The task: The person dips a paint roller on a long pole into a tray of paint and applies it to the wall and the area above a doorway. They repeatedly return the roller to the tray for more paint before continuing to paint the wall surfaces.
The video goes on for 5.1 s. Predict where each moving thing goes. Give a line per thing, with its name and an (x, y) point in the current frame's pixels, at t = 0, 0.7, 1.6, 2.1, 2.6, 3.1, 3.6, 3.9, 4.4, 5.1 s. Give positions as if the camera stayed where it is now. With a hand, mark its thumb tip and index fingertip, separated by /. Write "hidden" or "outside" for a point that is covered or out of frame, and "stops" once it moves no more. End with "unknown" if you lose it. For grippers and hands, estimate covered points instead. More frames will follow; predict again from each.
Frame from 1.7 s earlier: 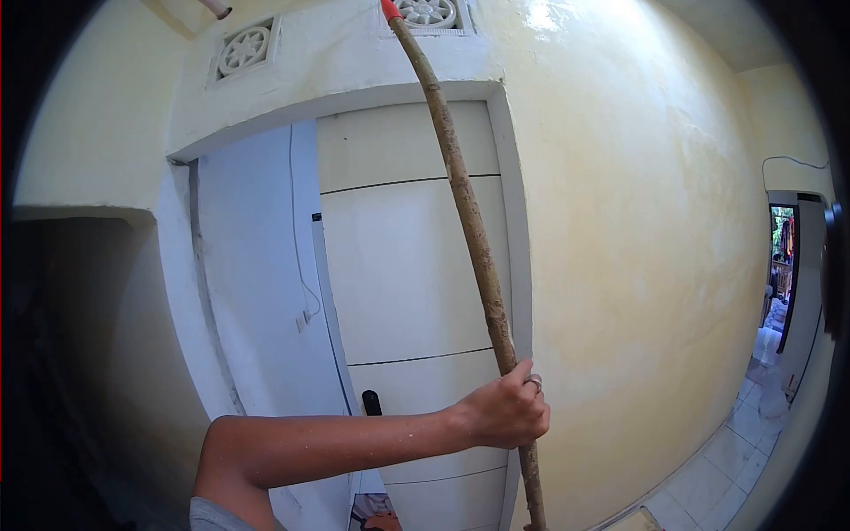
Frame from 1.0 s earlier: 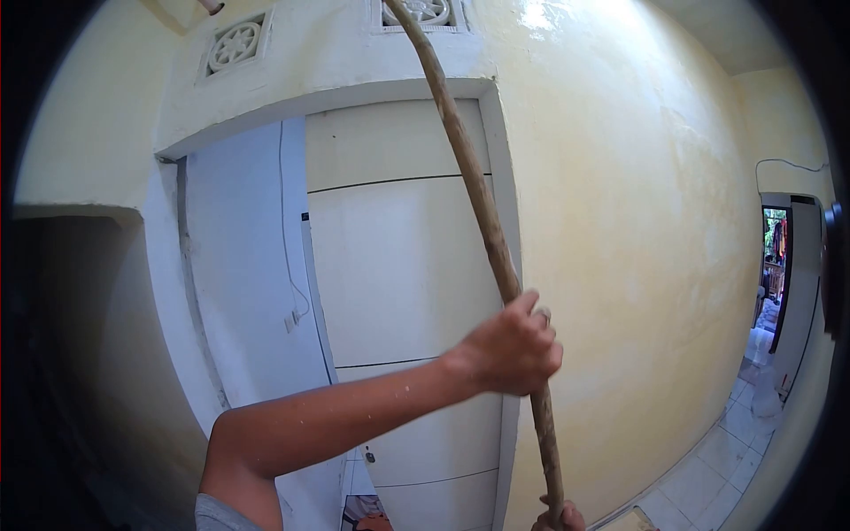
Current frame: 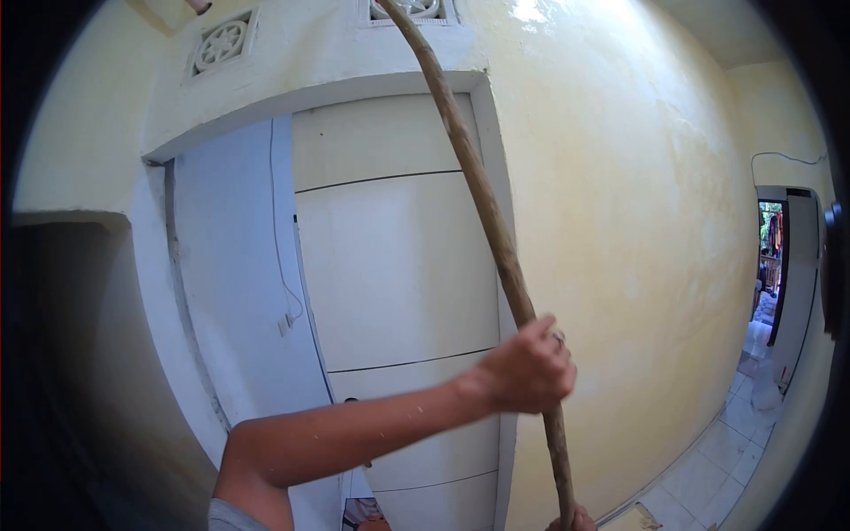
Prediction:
paint roller on long wooden pole: (502, 246) (479, 103) (465, 247) (474, 194) (492, 137) (512, 175) (519, 232) (518, 255) (517, 198) (513, 154)
left hand: (549, 374)/(537, 375) (481, 84)/(455, 73) (526, 410)/(513, 418) (505, 264)/(512, 244) (465, 100)/(491, 100) (490, 168)/(499, 163) (559, 370)/(543, 372) (563, 404)/(549, 407) (506, 207)/(509, 203) (494, 131)/(503, 121)
right hand: (579, 515)/(562, 514) (560, 299)/(525, 261) (537, 530)/(524, 520) (534, 467)/(517, 442) (565, 329)/(528, 290) (581, 392)/(563, 348) (575, 522)/(569, 491) outside/(567, 510) (570, 428)/(556, 387) (572, 327)/(552, 287)

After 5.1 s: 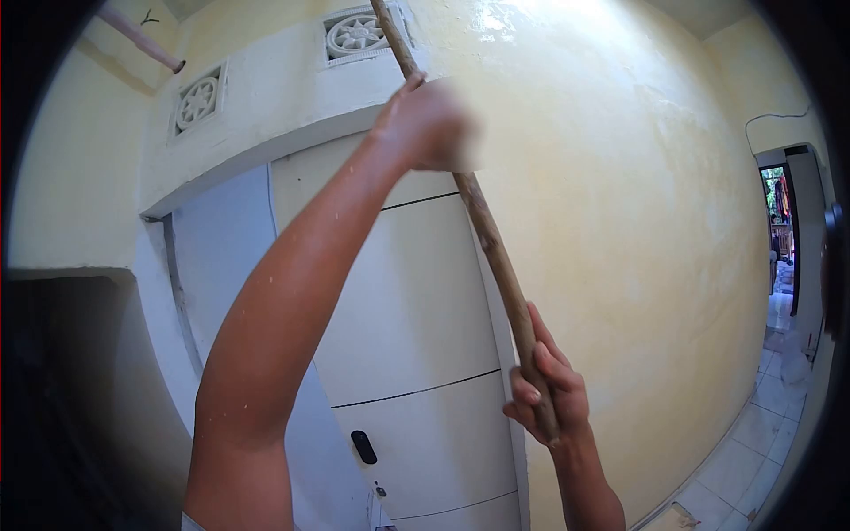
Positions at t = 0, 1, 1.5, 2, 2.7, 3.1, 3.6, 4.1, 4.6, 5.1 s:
paint roller on long wooden pole: (464, 175) (469, 262) (479, 266) (493, 235) (485, 167) (495, 240) (478, 280) (484, 269) (519, 184) (546, 170)
left hand: (449, 154)/(456, 141) (536, 423)/(525, 433) (547, 427)/(536, 435) (518, 292)/(517, 276) (464, 144)/(473, 140) (541, 306)/(530, 298) (562, 403)/(545, 414) (553, 362)/(537, 361) (501, 146)/(516, 133) (521, 145)/(528, 138)
right hand: (544, 348)/(524, 307) outside outside (575, 469)/(561, 437) (564, 322)/(537, 288) (583, 473)/(561, 450) outside outside/(556, 509) (597, 350)/(570, 315) (628, 329)/(598, 300)

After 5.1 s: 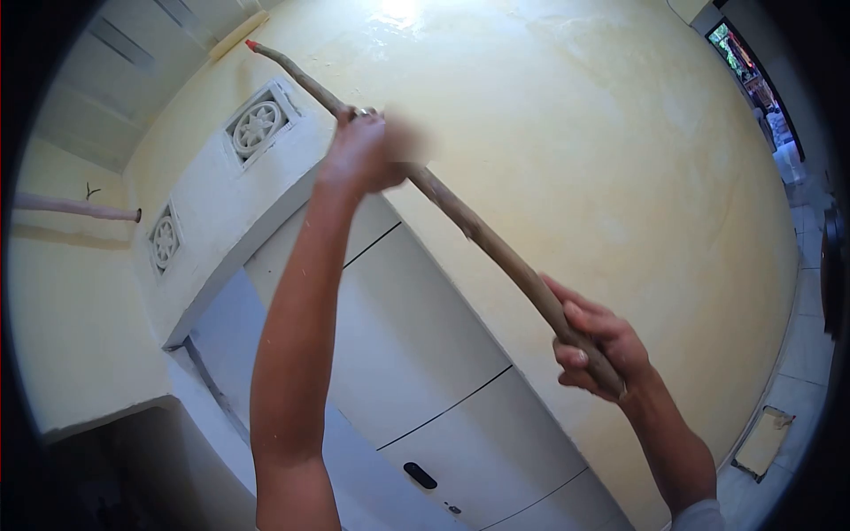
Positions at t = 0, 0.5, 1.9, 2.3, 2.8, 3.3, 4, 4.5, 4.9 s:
paint roller on long wooden pole: (425, 182) (453, 257) (433, 162) (443, 155) (475, 233) (472, 275) (466, 159) (508, 144) (518, 203)
left hand: (408, 164)/(413, 152) (543, 334)/(533, 329) (401, 137)/(414, 124) (410, 132)/(419, 120) (549, 293)/(543, 284) (579, 397)/(576, 396) (447, 148)/(466, 133) (485, 138)/(494, 129) (587, 268)/(586, 265)
right hand: (574, 304)/(538, 282) (644, 468)/(622, 451) (572, 271)/(531, 248) (580, 254)/(541, 237) (657, 438)/(630, 421) (649, 521)/(631, 509) (623, 302)/(587, 279) (646, 256)/(615, 240) (686, 400)/(663, 385)

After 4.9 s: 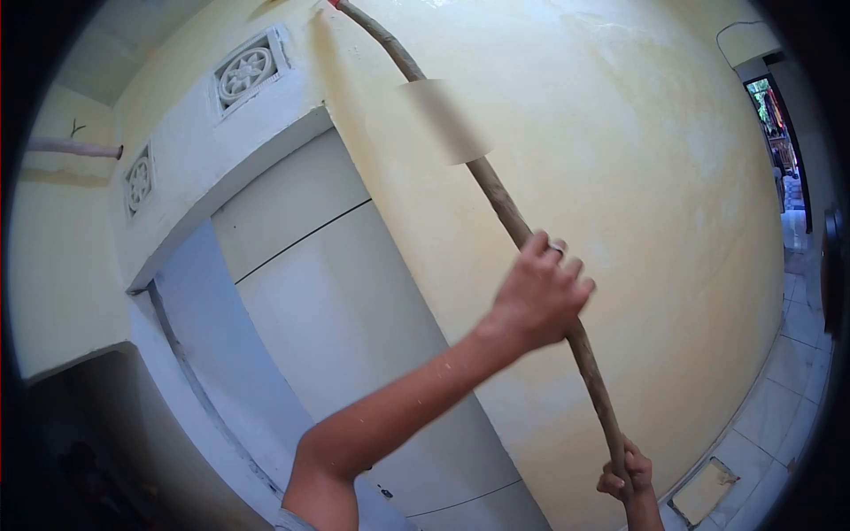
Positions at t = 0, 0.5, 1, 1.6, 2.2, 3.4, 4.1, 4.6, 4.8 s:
paint roller on long wooden pole: (505, 206) (526, 249) (506, 178) (546, 153) (523, 234) (573, 92) (548, 202) (567, 196) (576, 193)
left hand: (563, 299)/(562, 297) (601, 434)/(593, 435) (528, 219)/(550, 203) (546, 159)/(552, 151) (641, 376)/(640, 376) (518, 67)/(541, 61) (641, 298)/(636, 294) unknown
right hand: (632, 453)/(613, 430) outside (633, 429)/(609, 396) (667, 348)/(637, 319) (664, 498)/(645, 487) (687, 224)/(652, 201) (680, 441)/(661, 431) unknown

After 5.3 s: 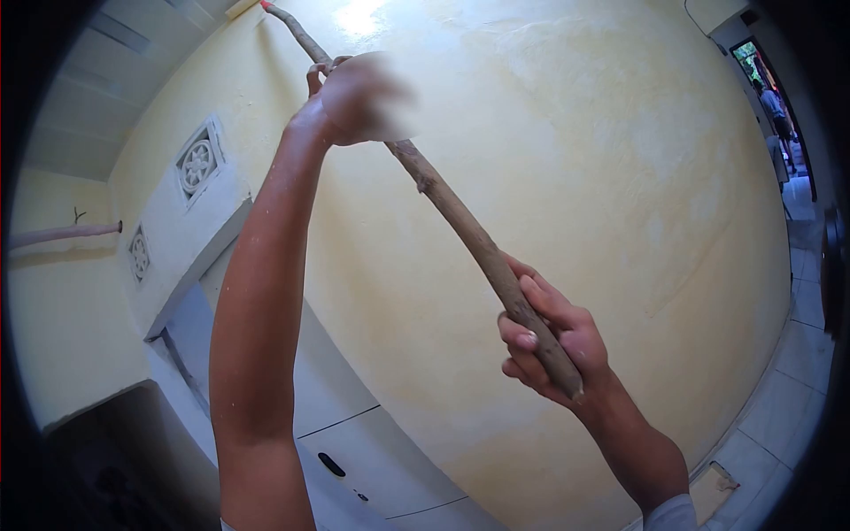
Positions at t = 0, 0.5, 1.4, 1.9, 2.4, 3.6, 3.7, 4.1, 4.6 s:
paint roller on long wooden pole: (414, 162) (475, 218) (470, 210) (479, 133) (514, 234) (511, 115) (517, 110) (552, 150) (539, 241)
left hand: (382, 123)/(402, 104) (510, 265)/(510, 260) (474, 221)/(499, 191) (433, 132)/(447, 98) (597, 333)/(601, 319) (460, 100)/(474, 74) (468, 95)/(480, 69) (556, 183)/(560, 160) (659, 404)/(674, 384)
right hand: (537, 283)/(498, 264) (627, 425)/(606, 407) (615, 403)/(587, 373) (603, 246)/(569, 219) (666, 468)/(658, 449) (624, 209)/(589, 187) (625, 198)/(593, 176) (682, 313)/(661, 291) (689, 512)/(679, 496)

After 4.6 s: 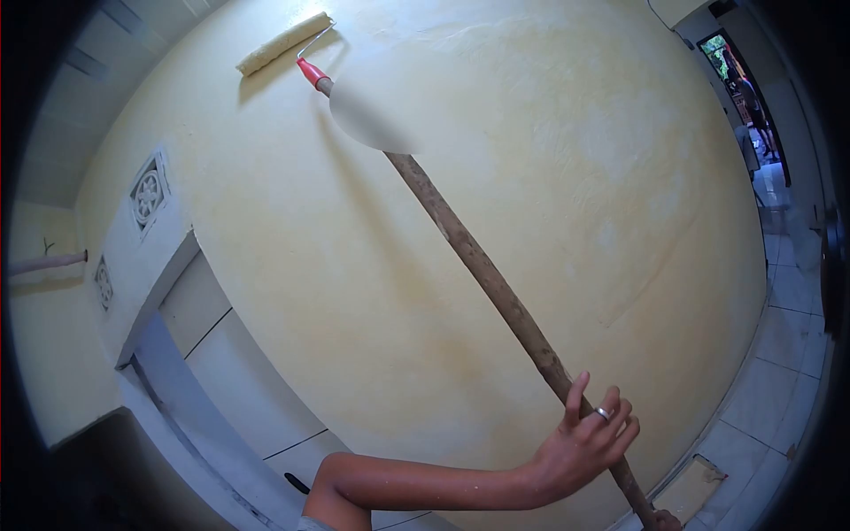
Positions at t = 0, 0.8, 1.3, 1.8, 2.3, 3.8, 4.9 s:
paint roller on long wooden pole: (475, 259) (454, 113) (499, 153) (486, 247) (494, 119) (564, 231) (568, 206)
left hand: (606, 432)/(623, 411) (388, 83)/(408, 60) (543, 212)/(548, 199) (593, 414)/(613, 397) (493, 138)/(504, 111) (689, 382)/(692, 374) (662, 339)/(667, 331)
right hand: (661, 524)/(649, 509) (572, 193)/(533, 175) (684, 387)/(663, 363) (649, 502)/(630, 498) (646, 274)/(614, 261) (715, 464)/(709, 482) (690, 440)/(695, 446)

